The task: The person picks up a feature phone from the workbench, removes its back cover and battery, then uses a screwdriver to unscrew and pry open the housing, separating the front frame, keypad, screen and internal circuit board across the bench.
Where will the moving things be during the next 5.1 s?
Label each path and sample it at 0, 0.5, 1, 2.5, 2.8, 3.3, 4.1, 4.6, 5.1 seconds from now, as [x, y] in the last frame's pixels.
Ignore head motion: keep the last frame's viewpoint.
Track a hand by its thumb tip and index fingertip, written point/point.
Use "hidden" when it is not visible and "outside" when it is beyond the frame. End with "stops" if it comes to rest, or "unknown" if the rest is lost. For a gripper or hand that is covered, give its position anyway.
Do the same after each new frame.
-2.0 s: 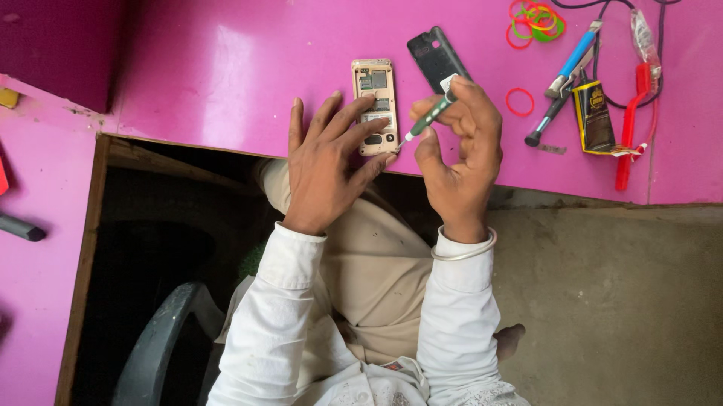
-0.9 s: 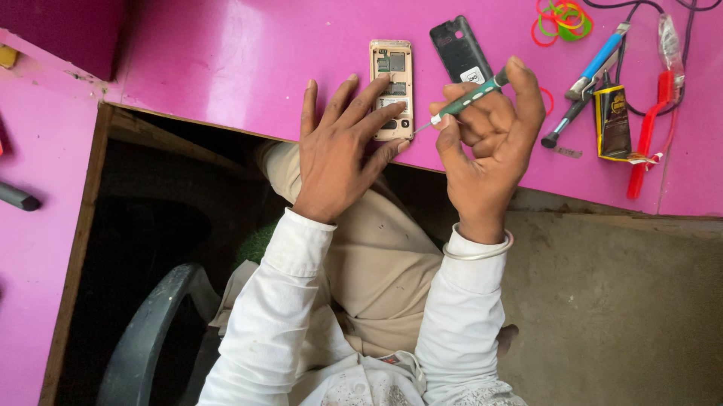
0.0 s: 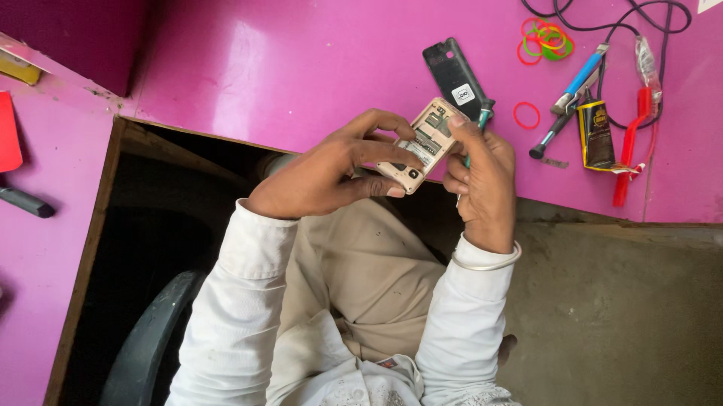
gold feature phone body: [424, 144] [499, 91] [512, 84] [329, 118] [336, 103] [339, 101] [361, 119] [350, 93] [352, 92]
green precision screwdriver: [481, 124] [531, 139] [538, 150] [497, 112] stops
black phone front frame with keypad: hidden hidden hidden hidden hidden [329, 102] [349, 119] [340, 94] [343, 92]
left hand: [398, 195]/[420, 160] [387, 125]/[386, 92] [390, 124]/[387, 91] [281, 94]/[347, 70] [322, 82]/[309, 39] [334, 86]/[305, 35] [356, 105]/[333, 50] [357, 97]/[309, 34] [354, 90]/[323, 35]
right hand: [463, 116]/[454, 130] [510, 113]/[523, 102] [511, 107]/[526, 104] [544, 129]/[562, 101] [383, 151]/[378, 123] [356, 162]/[354, 137] [372, 133]/[368, 128] [369, 151]/[366, 127] [361, 146]/[367, 122]

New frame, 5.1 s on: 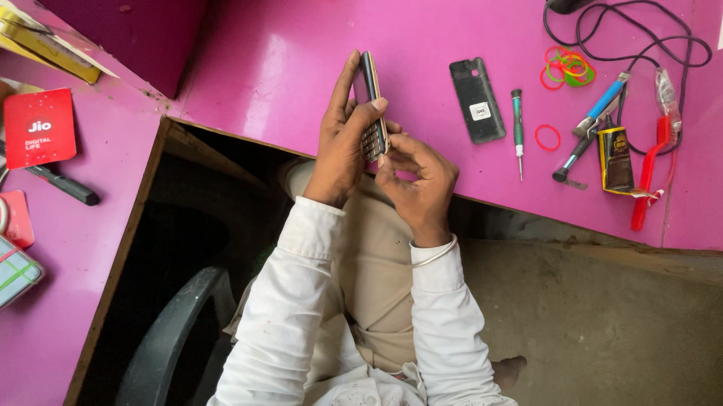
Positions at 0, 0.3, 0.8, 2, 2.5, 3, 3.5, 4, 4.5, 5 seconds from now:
gold feature phone body: [377, 106] [378, 106] [373, 108] [399, 127] [414, 117] [416, 122] [415, 125] [412, 125] [409, 129] [401, 136]
black phone front frame with keypad: [369, 106] [370, 106] [365, 107] [400, 136] [421, 121] [423, 127] [423, 130] [419, 130] [416, 134] [410, 141]
left hand: [380, 104]/[354, 52] [379, 106]/[352, 54] [372, 103]/[348, 55] [387, 163]/[394, 104] [400, 163]/[407, 110] [409, 179]/[407, 116] [403, 169]/[403, 121] [396, 165]/[400, 128] [386, 157]/[396, 142] [384, 168]/[389, 133]
right hand: [382, 157]/[391, 135] [384, 158]/[390, 137] [377, 163]/[389, 137] [428, 130]/[454, 93] [444, 75]/[431, 94] [448, 78]/[434, 99] [449, 82]/[434, 106] [447, 84]/[431, 102] [449, 86]/[428, 96] [431, 86]/[416, 95]

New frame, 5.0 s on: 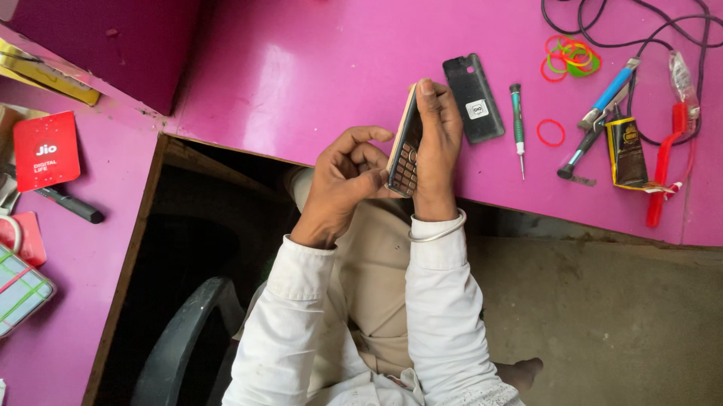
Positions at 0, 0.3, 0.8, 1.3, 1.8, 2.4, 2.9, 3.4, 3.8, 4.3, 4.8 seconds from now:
gold feature phone body: [400, 138] [399, 139] [342, 90] [360, 94] [369, 99] [376, 95] [374, 101] [370, 107] [365, 110] [378, 84] [381, 90]
black phone front frame with keypad: [409, 142] [408, 143] [354, 87] [370, 92] [378, 96] [384, 92] [382, 98] [378, 103] [374, 106] [386, 81] [391, 87]
left hand: [383, 172]/[387, 135] [385, 167]/[390, 134] [352, 120]/[313, 46] [358, 105]/[335, 39] [367, 100]/[347, 48] [379, 121]/[362, 38] [367, 100]/[358, 45] [361, 86]/[354, 45] [351, 85]/[353, 50] [378, 93]/[358, 34] [381, 101]/[372, 35]
right hand: [428, 85]/[414, 95] [428, 87]/[412, 98] [362, 119]/[378, 75] [374, 141]/[383, 98] [383, 140]/[390, 101] [382, 139]/[391, 94] [381, 140]/[389, 96] [381, 143]/[385, 100] [375, 147]/[380, 102] [380, 127]/[392, 81] [399, 124]/[400, 78]

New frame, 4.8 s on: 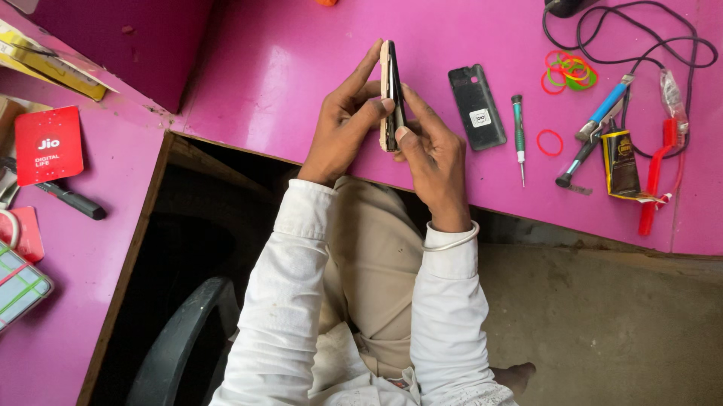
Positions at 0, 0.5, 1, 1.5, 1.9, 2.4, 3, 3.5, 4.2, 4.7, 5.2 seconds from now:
gold feature phone body: [385, 96] [384, 95] [376, 109] [376, 114] [376, 118] [371, 109] [382, 97] [373, 92] stops
black phone front frame with keypad: [395, 94] [393, 93] [384, 102] [382, 104] [381, 107] [379, 99] [429, 80] [468, 92] stops
left hand: [385, 106]/[378, 42] [386, 108]/[373, 37] [354, 81]/[352, 60] [340, 82]/[346, 74] [340, 85]/[347, 72] [336, 70]/[355, 54] [361, 77]/[367, 48] [344, 69]/[360, 41] stops
right hand: [402, 130]/[404, 85] [397, 137]/[401, 83] [404, 141]/[398, 92] [407, 137]/[392, 94] [407, 136]/[384, 92] [408, 131]/[395, 81] [447, 104]/[440, 82] [474, 107]/[488, 92] [416, 120]/[422, 118] [465, 136]/[471, 130] [440, 119]/[489, 80]

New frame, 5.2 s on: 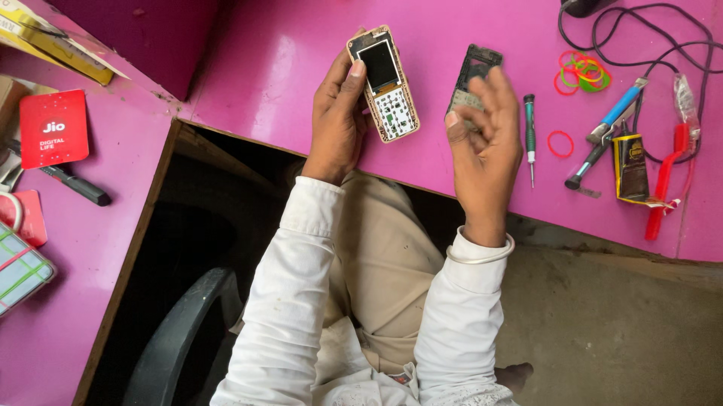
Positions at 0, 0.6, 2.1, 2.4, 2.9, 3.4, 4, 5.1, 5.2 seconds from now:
gold feature phone body: [384, 85] [384, 89] [383, 80] [382, 77] [388, 97] [389, 102] [388, 102] [340, 92] [338, 92]
left hand: [359, 64]/[365, 36] [350, 61]/[372, 33] [338, 59]/[376, 58] [342, 61]/[379, 64] [360, 67]/[390, 78] [362, 69]/[391, 80] [360, 67]/[388, 77] [288, 57]/[372, 32] [287, 56]/[372, 31]
right hand: [449, 117]/[500, 78] [414, 126]/[415, 106] [415, 119]/[417, 98] [413, 119]/[414, 99] [401, 126]/[412, 102] [390, 132]/[407, 94] [387, 133]/[405, 93] [417, 128]/[419, 103] [414, 129]/[416, 104]

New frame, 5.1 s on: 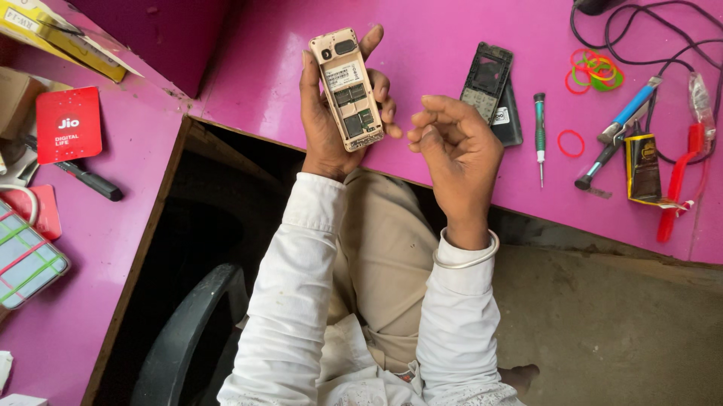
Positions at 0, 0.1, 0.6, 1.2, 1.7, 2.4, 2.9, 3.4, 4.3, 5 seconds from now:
gold feature phone body: [348, 90] [346, 91] [350, 101] [350, 95] [400, 71] [402, 76] [420, 87] [421, 94] [404, 117] [404, 125]
left hand: [297, 55]/[381, 29] [296, 54]/[381, 29] [304, 63]/[376, 44] [319, 54]/[387, 47] [410, 90]/[413, 83] [402, 100]/[413, 92] [418, 108]/[423, 103] [412, 109]/[426, 97] [394, 90]/[387, 43] [399, 96]/[410, 103]
right hand: [425, 127]/[428, 102] [422, 128]/[425, 103] [422, 127]/[423, 104] [403, 136]/[403, 112] [429, 122]/[419, 104] [436, 124]/[435, 85] [444, 116]/[434, 99] [440, 122]/[437, 100] [456, 115]/[433, 97] [432, 119]/[430, 96]

